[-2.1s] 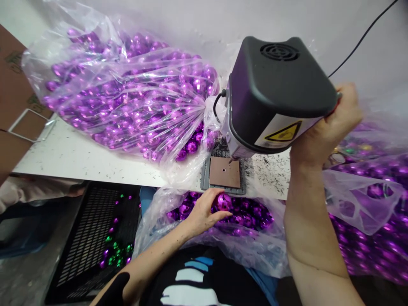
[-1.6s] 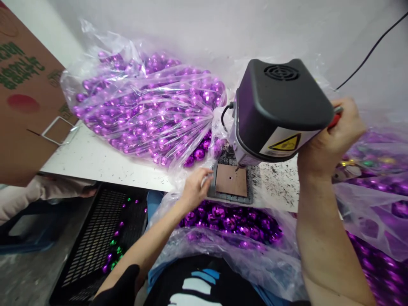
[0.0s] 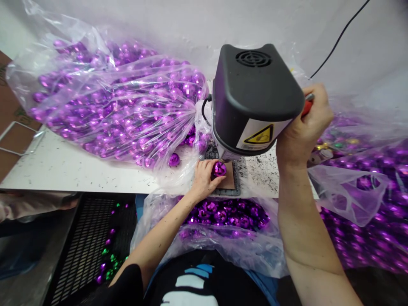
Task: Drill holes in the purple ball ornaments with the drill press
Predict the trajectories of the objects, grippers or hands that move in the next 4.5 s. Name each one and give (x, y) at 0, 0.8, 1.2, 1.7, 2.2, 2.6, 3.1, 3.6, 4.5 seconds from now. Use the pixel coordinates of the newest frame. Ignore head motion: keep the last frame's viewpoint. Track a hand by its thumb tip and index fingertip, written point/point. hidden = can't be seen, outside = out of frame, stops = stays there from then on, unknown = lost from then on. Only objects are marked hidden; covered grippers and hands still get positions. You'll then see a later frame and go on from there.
purple ball ornament: (174, 160) (174, 160) (174, 160) (174, 160) (174, 160) (174, 160) (174, 160) (174, 160) (184, 160)
drill press lever with red grip: (307, 105) (284, 173) (283, 174) (279, 178) (274, 180) (280, 177) (313, 115) (308, 112) (307, 106)
left hand: (224, 175)/(219, 162) (225, 177)/(220, 163) (225, 177)/(220, 163) (225, 176)/(220, 162) (225, 177)/(220, 162) (225, 176)/(219, 163) (218, 223)/(219, 206) (227, 227)/(227, 205) (187, 169)/(186, 152)
right hand: (302, 84)/(288, 106) (272, 167)/(276, 160) (268, 169)/(272, 162) (260, 174)/(263, 165) (256, 174)/(257, 170) (267, 170)/(266, 163) (312, 97)/(294, 116) (305, 95)/(289, 112) (301, 85)/(286, 109)

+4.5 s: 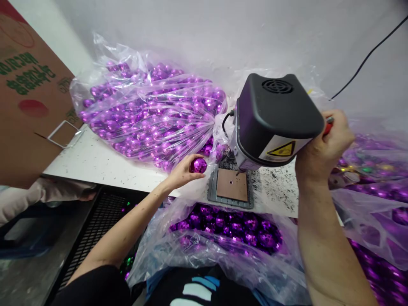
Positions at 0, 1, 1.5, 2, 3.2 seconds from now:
purple ball ornament: (200, 166) (230, 178) (230, 178) (224, 176) (234, 181)
left hand: (202, 175)/(202, 158) (235, 185)/(232, 171) (233, 184)/(233, 170) (231, 181)/(224, 166) (239, 185)/(236, 174)

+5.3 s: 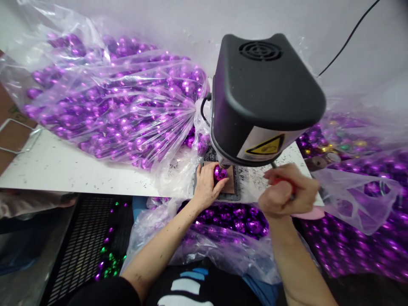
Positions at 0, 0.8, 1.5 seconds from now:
drill press lever with red grip: (286, 184) (321, 112) (320, 110)
left hand: (225, 177)/(221, 166) (180, 192)/(182, 179) (162, 140)/(160, 129)
right hand: (274, 173)/(270, 165) (309, 89)/(295, 114) (307, 92)/(296, 114)

